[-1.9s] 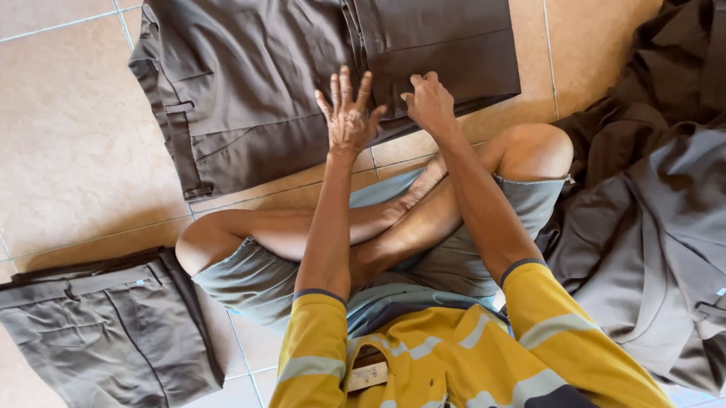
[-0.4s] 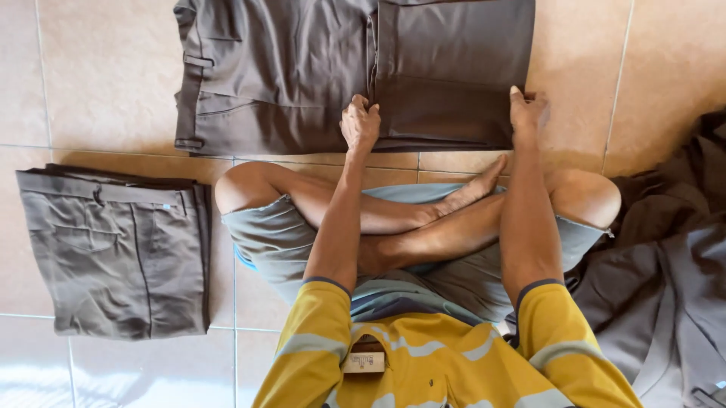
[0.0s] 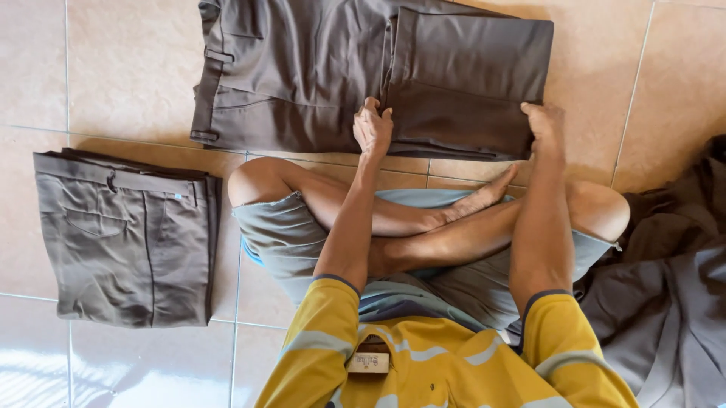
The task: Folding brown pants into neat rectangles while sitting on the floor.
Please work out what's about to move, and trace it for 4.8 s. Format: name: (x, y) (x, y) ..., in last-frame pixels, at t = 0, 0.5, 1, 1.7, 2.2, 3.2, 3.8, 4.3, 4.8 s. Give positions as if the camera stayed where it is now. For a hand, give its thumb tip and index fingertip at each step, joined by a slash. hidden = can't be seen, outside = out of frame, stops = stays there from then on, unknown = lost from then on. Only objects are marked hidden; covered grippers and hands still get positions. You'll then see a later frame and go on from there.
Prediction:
brown pants: (369, 77) (417, 90) (336, 83) (415, 81) (420, 74) (410, 70) (403, 82) (408, 77) (305, 60)
left hand: (390, 113)/(379, 108) (427, 140)/(419, 127) (374, 144)/(391, 137) (389, 139)/(390, 147) (364, 96)/(335, 85) unknown
right hand: (521, 104)/(534, 103) (588, 53)/(599, 50) (374, 61)/(385, 55) (482, 94)/(506, 99) (440, 105)/(471, 79) (395, 125)/(424, 92) (438, 95)/(463, 69) (436, 98)/(456, 78) (424, 13)/(410, 13)

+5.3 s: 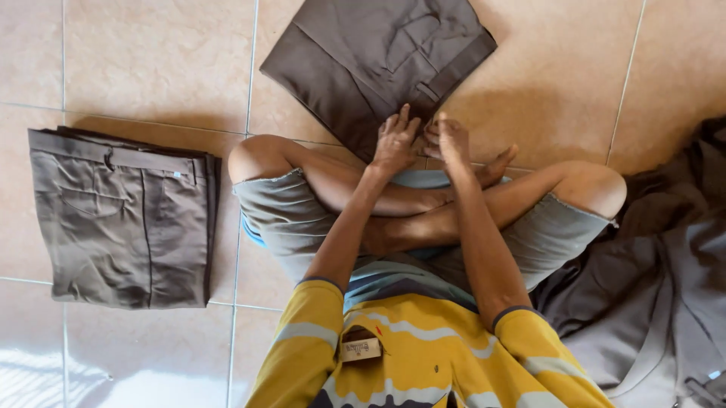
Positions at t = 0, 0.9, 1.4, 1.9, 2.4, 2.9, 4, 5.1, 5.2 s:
brown pants: (380, 62) (402, 75) (420, 81) (414, 65) (394, 36) (399, 36) (382, 51) stops
left hand: (412, 144)/(414, 120) (326, 103)/(315, 97) (370, 135)/(363, 142) (365, 124)/(350, 129) (299, 3)/(300, 17) (301, 3)/(298, 9) (353, 87)/(324, 55) (358, 100)/(326, 64) (360, 99)/(329, 64)
right hand: (438, 116)/(434, 125) (473, 114)/(480, 118) (497, 98)/(523, 69) (398, 136)/(392, 115) (365, 152)/(355, 144) (365, 155)/(356, 144) (455, 91)/(465, 96) (448, 85)/(472, 72) (441, 83)/(462, 64)

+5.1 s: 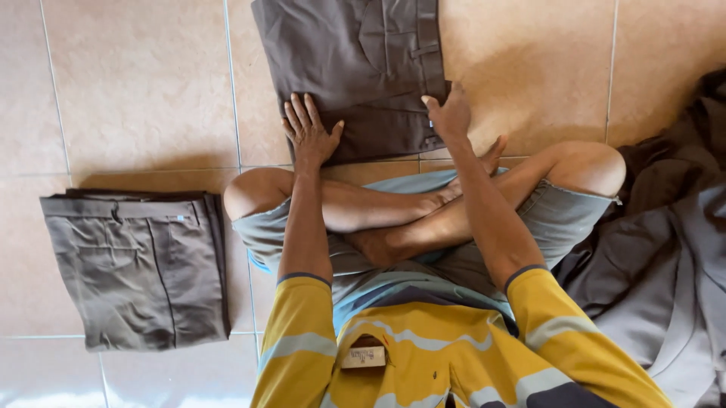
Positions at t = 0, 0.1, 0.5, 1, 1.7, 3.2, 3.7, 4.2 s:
brown pants: (354, 74) (353, 74) (351, 76) (355, 77) (354, 79) (367, 96) stops
left hand: (343, 124)/(305, 97) (344, 123)/(307, 96) (342, 124)/(304, 97) (343, 121)/(302, 94) (331, 111)/(284, 87) (335, 96)/(295, 74) (343, 103)/(303, 79) (344, 105)/(303, 80)
right hand: (428, 96)/(450, 78) (421, 96)/(438, 74) (431, 94)/(444, 77) (400, 92)/(431, 57) (401, 90)/(421, 57) (412, 89)/(444, 60) (408, 96)/(428, 67) (407, 96)/(425, 67)

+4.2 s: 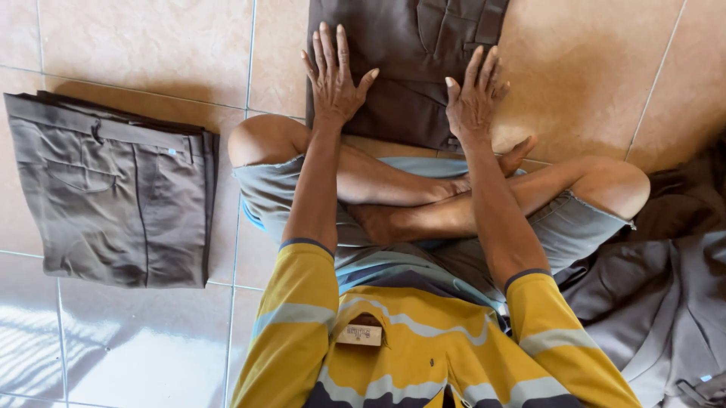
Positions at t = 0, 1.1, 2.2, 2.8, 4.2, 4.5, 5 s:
brown pants: (403, 66) (405, 57) (406, 64) (413, 62) (161, 194) (180, 211) (170, 212)
left hand: (378, 72)/(341, 33) (376, 76)/(344, 38) (347, 63)/(298, 50) (344, 66)/(329, 49) (34, 388)/(8, 388) (137, 332)/(134, 332) (136, 328)/(134, 329)
right hand: (447, 78)/(474, 51) (443, 77)/(477, 47) (472, 80)/(497, 81) (482, 67)/(490, 60) (62, 193)/(50, 178) (192, 193)/(166, 159) (173, 187)/(141, 159)

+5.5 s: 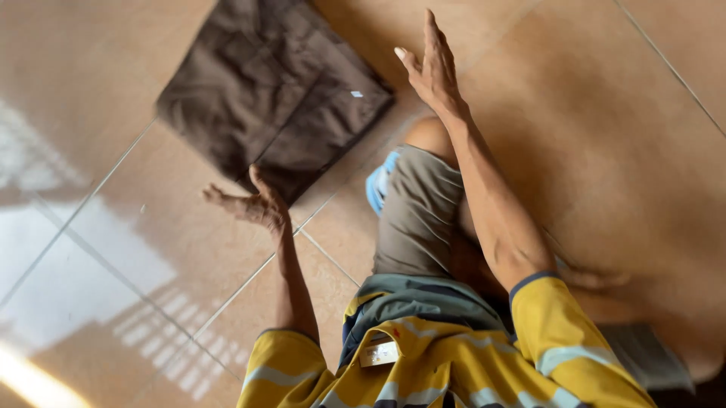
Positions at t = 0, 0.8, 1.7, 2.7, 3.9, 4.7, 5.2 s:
brown pants: hidden outside outside outside outside (573, 161) (629, 148)
left hand: (253, 167)/(208, 185) (717, 160)/(716, 86) outside outside outside (590, 192)/(521, 155) (621, 131)/(637, 78)
right hand: (402, 51)/(429, 12) outside outside outside outside (611, 235)/(645, 231) (585, 188)/(627, 170)

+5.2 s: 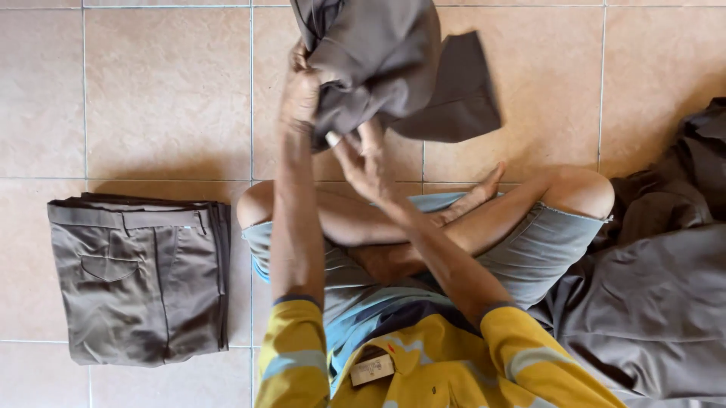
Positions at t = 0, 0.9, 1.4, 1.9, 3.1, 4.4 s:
brown pants: (386, 68) (347, 115) (339, 120) (370, 114) (379, 121) (352, 124)
left hand: (335, 75)/(316, 30) (386, 121)/(365, 99) (313, 116)/(314, 90) unknown
right hand: (333, 140)/(344, 106) (382, 186)/(389, 176) (405, 118)/(409, 114) (498, 82)/(520, 73) (466, 90)/(474, 83) (452, 157)/(454, 147)

